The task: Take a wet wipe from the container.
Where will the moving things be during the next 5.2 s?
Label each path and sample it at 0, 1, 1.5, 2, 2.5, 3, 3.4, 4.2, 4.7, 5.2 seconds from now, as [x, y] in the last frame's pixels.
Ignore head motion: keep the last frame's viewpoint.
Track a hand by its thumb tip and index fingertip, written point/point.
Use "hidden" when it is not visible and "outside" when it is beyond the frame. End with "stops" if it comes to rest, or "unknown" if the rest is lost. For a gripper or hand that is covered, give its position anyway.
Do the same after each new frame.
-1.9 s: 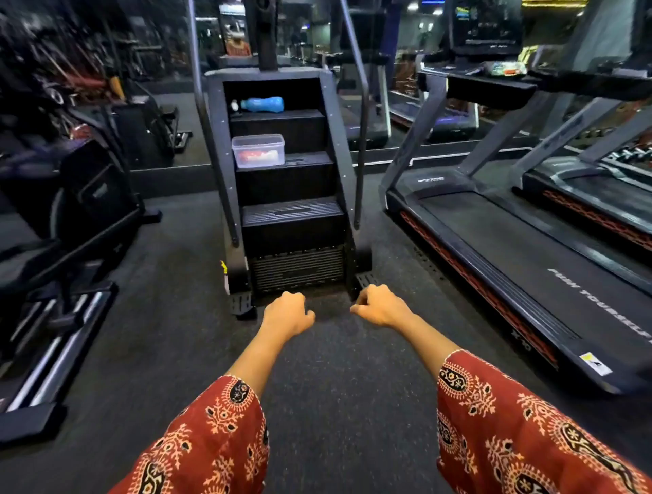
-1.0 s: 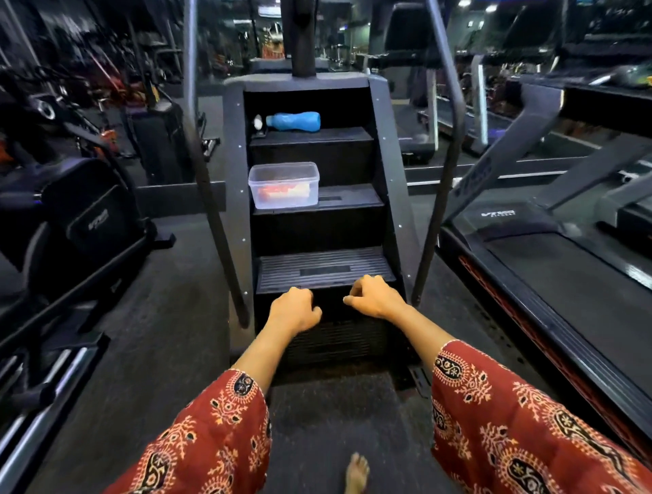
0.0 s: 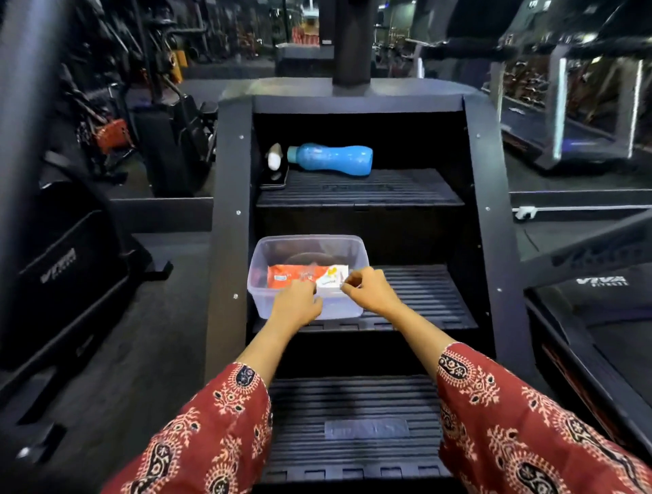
white wet wipe: hidden hidden hidden hidden hidden [306, 264] [317, 262] [331, 258] [334, 262] [338, 260]
left hand: [317, 293]/[310, 293] [296, 272]/[296, 276] [292, 271]/[294, 277] [293, 274]/[293, 280] [294, 271]/[292, 280] [292, 273]/[294, 275] [307, 266]/[310, 264] [318, 250]/[323, 251] [320, 242]/[326, 244] [328, 248]/[325, 240]
right hand: [343, 286]/[348, 294] [325, 276]/[318, 279] [313, 276]/[310, 280] [313, 281]/[309, 285] [305, 281]/[306, 278] [319, 258]/[317, 258] [324, 246]/[322, 248] [341, 246]/[336, 246] [335, 254]/[335, 250] [339, 249]/[345, 248]

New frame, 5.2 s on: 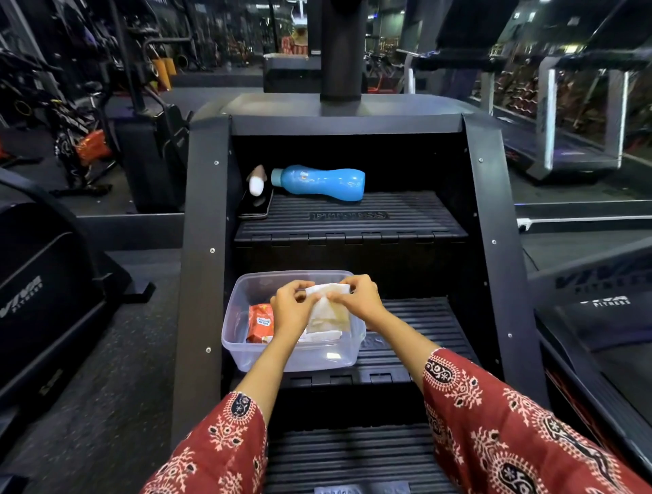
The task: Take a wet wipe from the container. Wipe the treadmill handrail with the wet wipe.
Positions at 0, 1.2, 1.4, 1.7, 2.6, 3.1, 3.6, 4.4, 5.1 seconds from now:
white wet wipe: [327, 309] [508, 402] [582, 473] outside hidden outside outside [588, 224] [587, 188]
left hand: [315, 295]/[311, 285] [479, 411]/[471, 402] [556, 480]/[540, 466] outside unknown
right hand: [328, 295]/[335, 293] [528, 427]/[520, 402] outside/[593, 474] outside unknown

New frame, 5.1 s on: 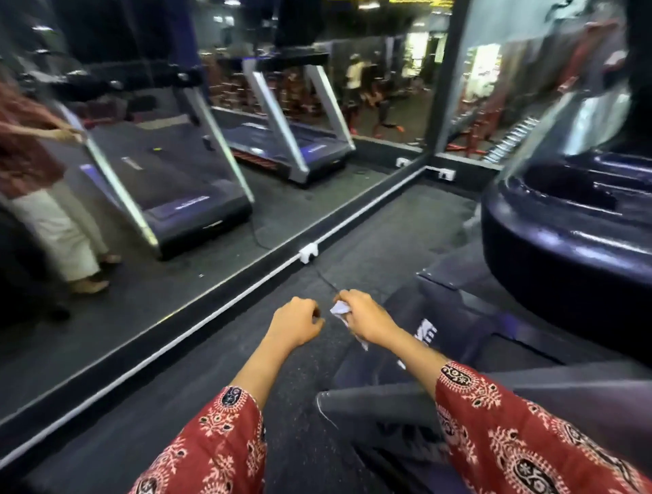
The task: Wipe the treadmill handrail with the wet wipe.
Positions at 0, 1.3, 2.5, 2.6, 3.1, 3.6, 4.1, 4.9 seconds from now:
white wet wipe: [341, 309] [580, 265] [562, 237] outside outside outside outside [608, 270]
left hand: [321, 316]/[315, 313] [489, 216]/[511, 194] [496, 217]/[511, 190] [496, 221]/[513, 192] [566, 246]/[580, 219] outside [650, 341]/outside [521, 268]/[519, 218]
right hand: [344, 312]/[338, 303] [506, 230]/[539, 207] [550, 245]/[585, 218] outside outside outside outside [626, 304]/[650, 262]

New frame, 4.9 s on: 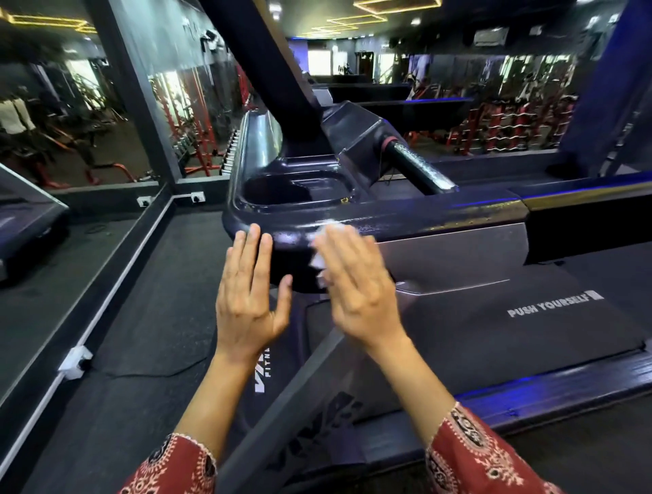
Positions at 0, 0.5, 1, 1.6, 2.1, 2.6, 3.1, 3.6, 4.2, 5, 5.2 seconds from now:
white wet wipe: [326, 242] [313, 225] [329, 220] [335, 214] [440, 209] [534, 204] [491, 221] [452, 237] [433, 239] [357, 217] [357, 237]
left hand: [281, 268]/[257, 233] [251, 263]/[234, 228] [243, 262]/[232, 227] [303, 248]/[299, 218] [402, 229]/[391, 204] [434, 224]/[421, 200] [440, 223]/[426, 199] [405, 254]/[411, 222] [335, 271]/[338, 238] [289, 275]/[277, 240] [302, 272]/[294, 238]
right hand: [345, 259]/[340, 226] [307, 239]/[318, 211] [328, 232]/[336, 209] [340, 223]/[338, 213] [450, 209]/[438, 195] [525, 211]/[518, 189] [467, 193]/[453, 197] [464, 257]/[487, 222] [396, 258]/[425, 225] [349, 225]/[352, 203] [380, 246]/[380, 208]

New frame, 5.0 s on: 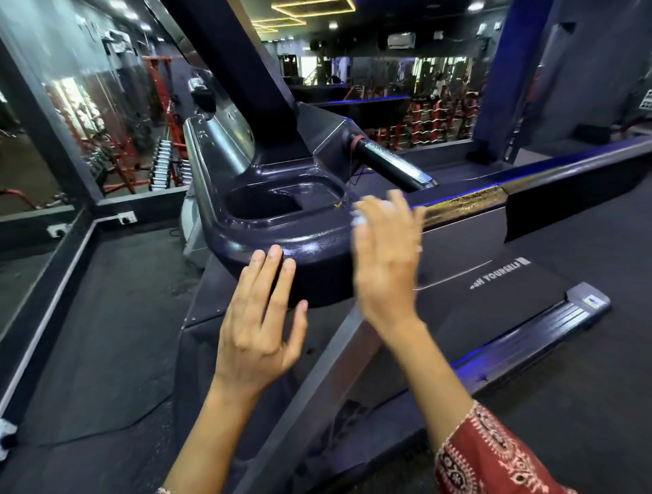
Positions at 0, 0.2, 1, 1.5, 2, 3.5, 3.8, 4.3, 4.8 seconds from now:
white wet wipe: [362, 218] [365, 239] [442, 269] [500, 233] [491, 182] [577, 152] [566, 162] [618, 142] [634, 137]
left hand: [297, 291]/[283, 254] [312, 285]/[302, 250] [403, 261]/[407, 227] [432, 243]/[437, 210] [454, 227]/[445, 198] [540, 177]/[509, 170] [558, 173]/[527, 165] [583, 166]/[553, 158] [605, 164]/[576, 153]
right hand: [357, 228]/[352, 204] [389, 245]/[385, 206] [457, 275]/[472, 243] [504, 235]/[518, 210] [492, 187]/[477, 175] [592, 149]/[568, 151] [601, 153]/[575, 149] [636, 141]/[613, 141] [645, 138]/[621, 137]

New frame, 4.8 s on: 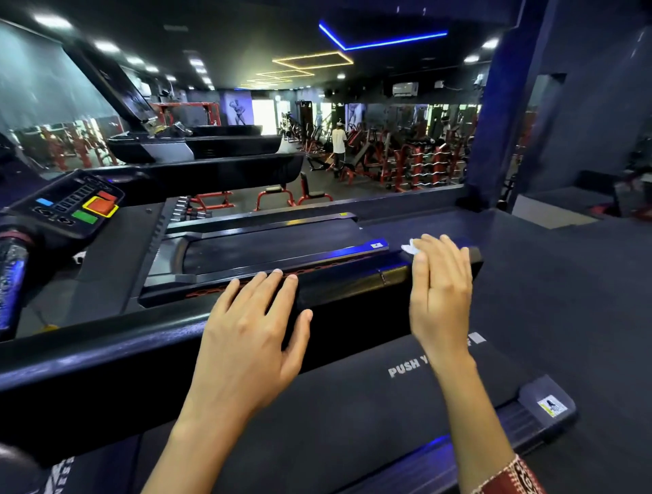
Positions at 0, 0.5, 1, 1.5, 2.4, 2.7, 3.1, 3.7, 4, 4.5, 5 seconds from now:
white wet wipe: [414, 249] [440, 246] [433, 281] [441, 316] [425, 307] [359, 328] [353, 291] [392, 275] [314, 351] [343, 334] [326, 331]
left hand: [302, 308]/[287, 279] [384, 284]/[367, 259] [391, 282]/[379, 254] [368, 312]/[385, 274] [320, 346]/[333, 306] [307, 346]/[315, 305] [298, 336]/[289, 297] [275, 354]/[260, 316] [242, 376]/[216, 338] [217, 385]/[201, 347] [205, 385]/[187, 346]
right hand: [416, 254]/[407, 244] [445, 253]/[438, 238] [420, 308]/[442, 275] [431, 327]/[457, 298] [418, 316]/[443, 286] [360, 349]/[368, 313] [358, 310]/[356, 274] [379, 297]/[402, 265] [317, 359]/[329, 326] [343, 334]/[367, 303] [318, 333]/[344, 301]

